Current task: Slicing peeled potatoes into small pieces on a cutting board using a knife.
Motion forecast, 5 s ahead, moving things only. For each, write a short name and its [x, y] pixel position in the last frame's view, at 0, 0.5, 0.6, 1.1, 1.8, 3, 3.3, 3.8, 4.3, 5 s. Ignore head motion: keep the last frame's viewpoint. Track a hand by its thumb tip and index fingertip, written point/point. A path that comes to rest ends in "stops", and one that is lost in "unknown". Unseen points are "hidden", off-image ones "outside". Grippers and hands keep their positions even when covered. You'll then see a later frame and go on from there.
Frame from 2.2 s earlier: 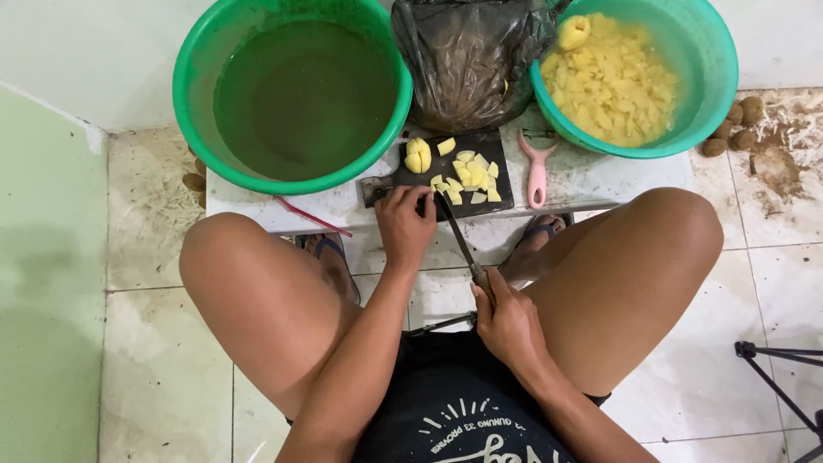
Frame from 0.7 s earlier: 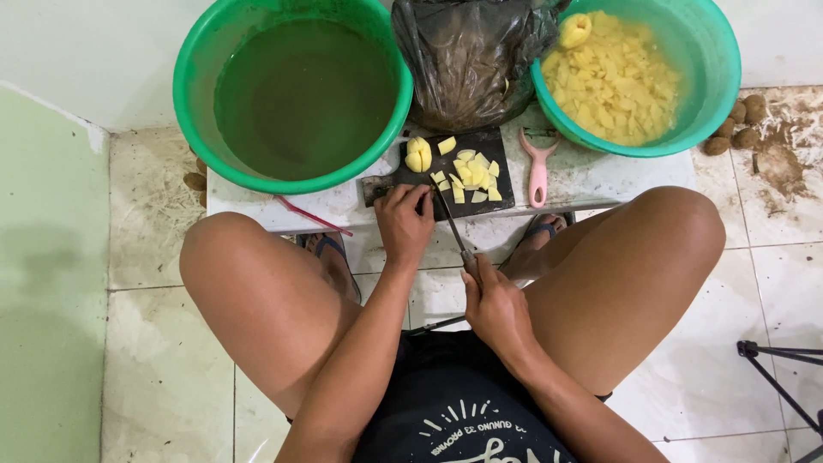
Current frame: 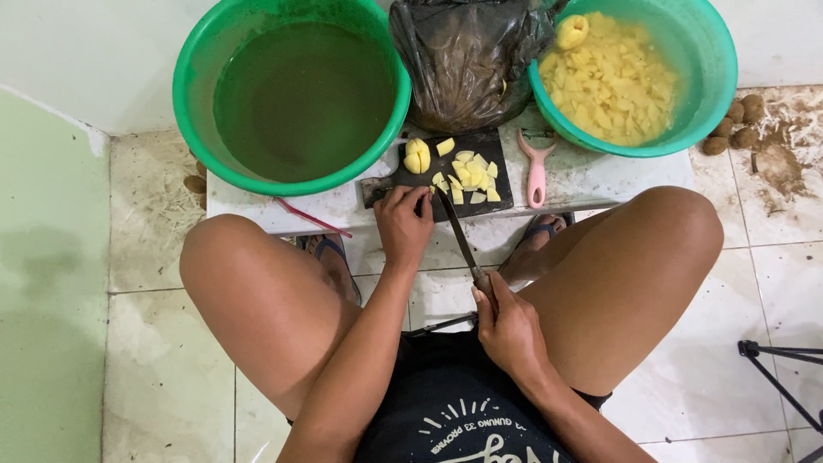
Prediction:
left hand: [426, 194]/[427, 190] [426, 194]/[427, 190] [426, 195]/[427, 190] [428, 194]/[428, 190] [426, 197]/[427, 191] [425, 196]/[426, 192] [426, 196]/[428, 193] [424, 198]/[426, 193] [423, 196]/[425, 192] [396, 192]/[401, 179]

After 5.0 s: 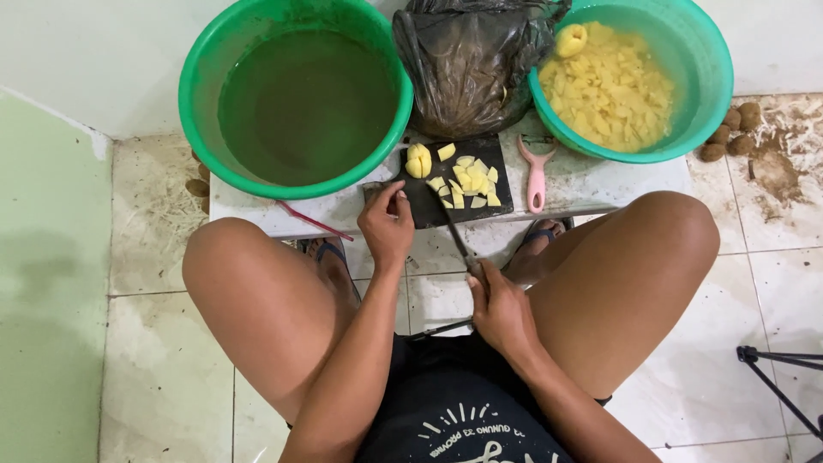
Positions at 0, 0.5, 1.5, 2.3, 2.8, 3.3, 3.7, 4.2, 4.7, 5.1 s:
kitchen knife: [460, 244] [484, 234] [544, 235] [567, 249] [481, 241] [475, 240] [471, 240] stops
peeled potato wedge: [446, 152] [446, 152] [449, 151] [447, 170] [426, 194] [421, 204] [423, 201] [425, 199] [430, 199] [432, 200]
left hand: [398, 195]/[403, 182] [425, 197]/[430, 189] [454, 166]/[449, 147] [447, 180]/[442, 164] [428, 201]/[421, 191] [412, 203]/[416, 189] [424, 211]/[417, 197] [424, 205]/[422, 193] [427, 200]/[428, 195] [429, 203]/[431, 197]
right hand: [467, 280]/[477, 261] [490, 274]/[503, 250] [560, 287]/[574, 253] [561, 272]/[578, 246] [493, 282]/[504, 262] [487, 279]/[498, 258] [486, 281]/[494, 259] [485, 281]/[494, 259] [485, 280]/[493, 261] [485, 287]/[490, 266]

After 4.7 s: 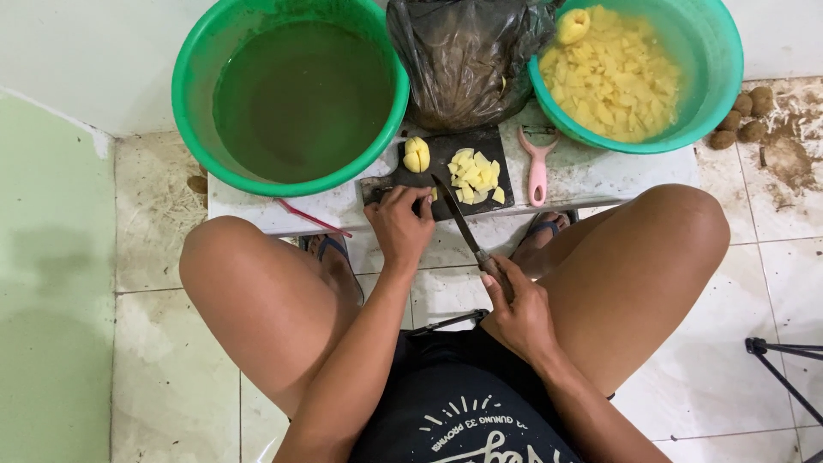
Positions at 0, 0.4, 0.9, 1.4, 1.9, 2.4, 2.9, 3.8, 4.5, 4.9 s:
kitchen knife: [471, 239] [469, 242] [468, 244] [459, 239] [473, 257] [468, 255] [457, 245] [470, 250] [459, 245] [471, 257]
right hand: [486, 279]/[494, 258] [486, 285]/[492, 264] [483, 291]/[489, 269] [467, 278]/[474, 259] [481, 298]/[488, 278] [482, 303]/[486, 277] [464, 284]/[471, 262] [482, 294]/[490, 271] [463, 283]/[471, 264] [484, 303]/[485, 285]

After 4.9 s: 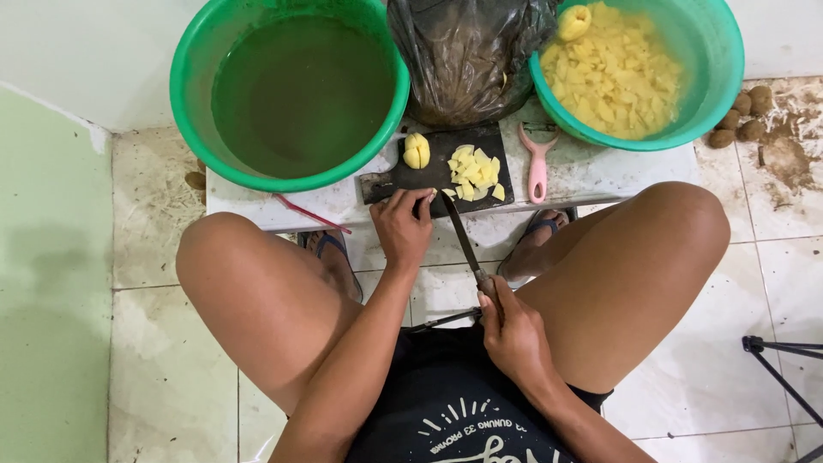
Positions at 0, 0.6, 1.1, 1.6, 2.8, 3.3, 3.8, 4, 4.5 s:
kitchen knife: [471, 256] [461, 245] [470, 259] [477, 232] [482, 232] [494, 223] [506, 222] [490, 233] [466, 249]
peeled potato wedge: [432, 193] [431, 194] [431, 194] [433, 196] [450, 192] [442, 194] [435, 195] stops
left hand: [427, 200]/[429, 193] [426, 196]/[430, 191] [428, 196]/[430, 192] [430, 196]/[433, 193] [454, 191]/[455, 181] [464, 178]/[461, 155] [456, 171]/[455, 150] [426, 187]/[422, 175] [428, 198]/[428, 192]
right hand: [484, 302]/[484, 284] [471, 286]/[478, 264] [478, 298]/[488, 277] [487, 268]/[494, 244] [497, 270]/[496, 250] [516, 263]/[502, 241] [525, 264]/[513, 242] [506, 273]/[507, 251] [480, 291]/[484, 269]

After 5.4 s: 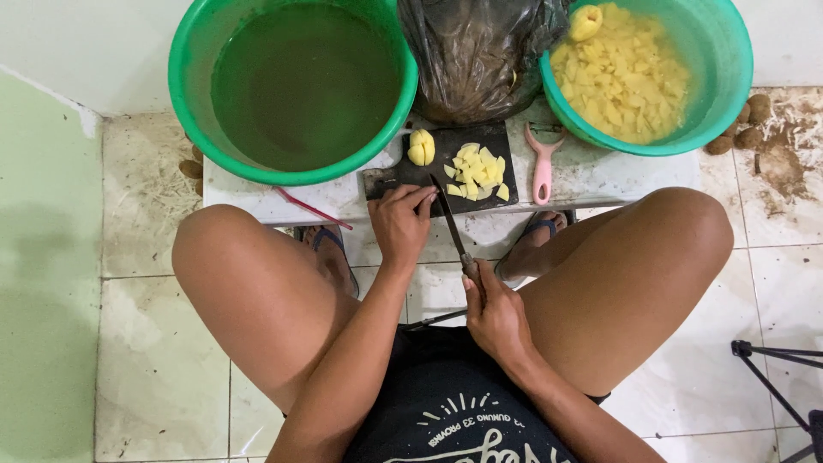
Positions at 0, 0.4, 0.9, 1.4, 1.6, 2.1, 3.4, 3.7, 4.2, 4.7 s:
kitchen knife: [459, 243] [470, 258] [469, 254] [464, 249] [462, 246] [461, 249] [460, 244] [460, 249] [470, 256] [464, 250]
right hand: [463, 280]/[468, 259] [484, 304]/[487, 280] [482, 299]/[486, 274] [472, 294]/[480, 271] [469, 293]/[478, 269] [468, 293]/[476, 271] [469, 286]/[474, 264] [465, 287]/[473, 267] [482, 302]/[486, 278] [475, 293]/[481, 269]

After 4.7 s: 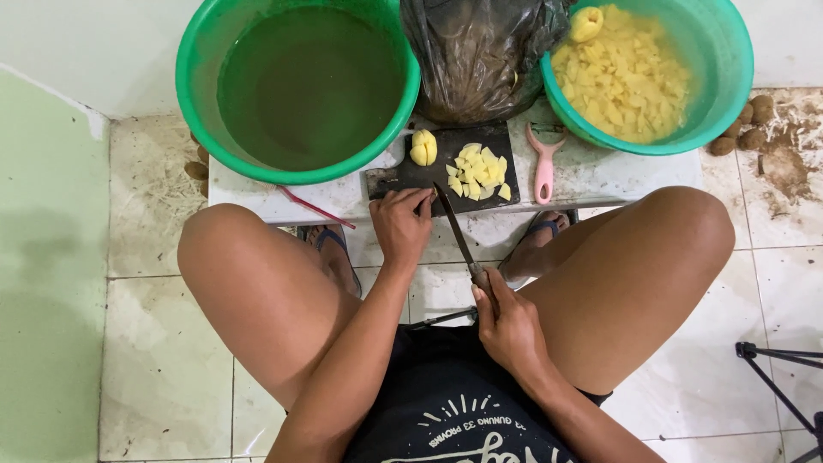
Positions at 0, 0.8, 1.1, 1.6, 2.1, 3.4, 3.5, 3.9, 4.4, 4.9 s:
kitchen knife: [464, 250] [471, 255] [466, 252] [467, 259] [468, 257] [475, 240] [475, 239] [472, 249] [516, 227] [538, 231]
left hand: [429, 197]/[432, 191] [429, 197]/[432, 192] [426, 201]/[429, 191] [428, 200]/[430, 192] [426, 201]/[428, 193] [425, 197]/[426, 191] [425, 197]/[424, 186] [410, 199]/[412, 187] [480, 215]/[487, 196] [511, 201]/[508, 188]
right hand: [475, 292]/[481, 268] [481, 299]/[488, 275] [481, 299]/[484, 275] [482, 305]/[486, 282] [482, 302]/[484, 279] [480, 274]/[491, 252] [484, 275]/[494, 253] [483, 287]/[492, 265] [519, 264]/[533, 237] [546, 271]/[554, 242]

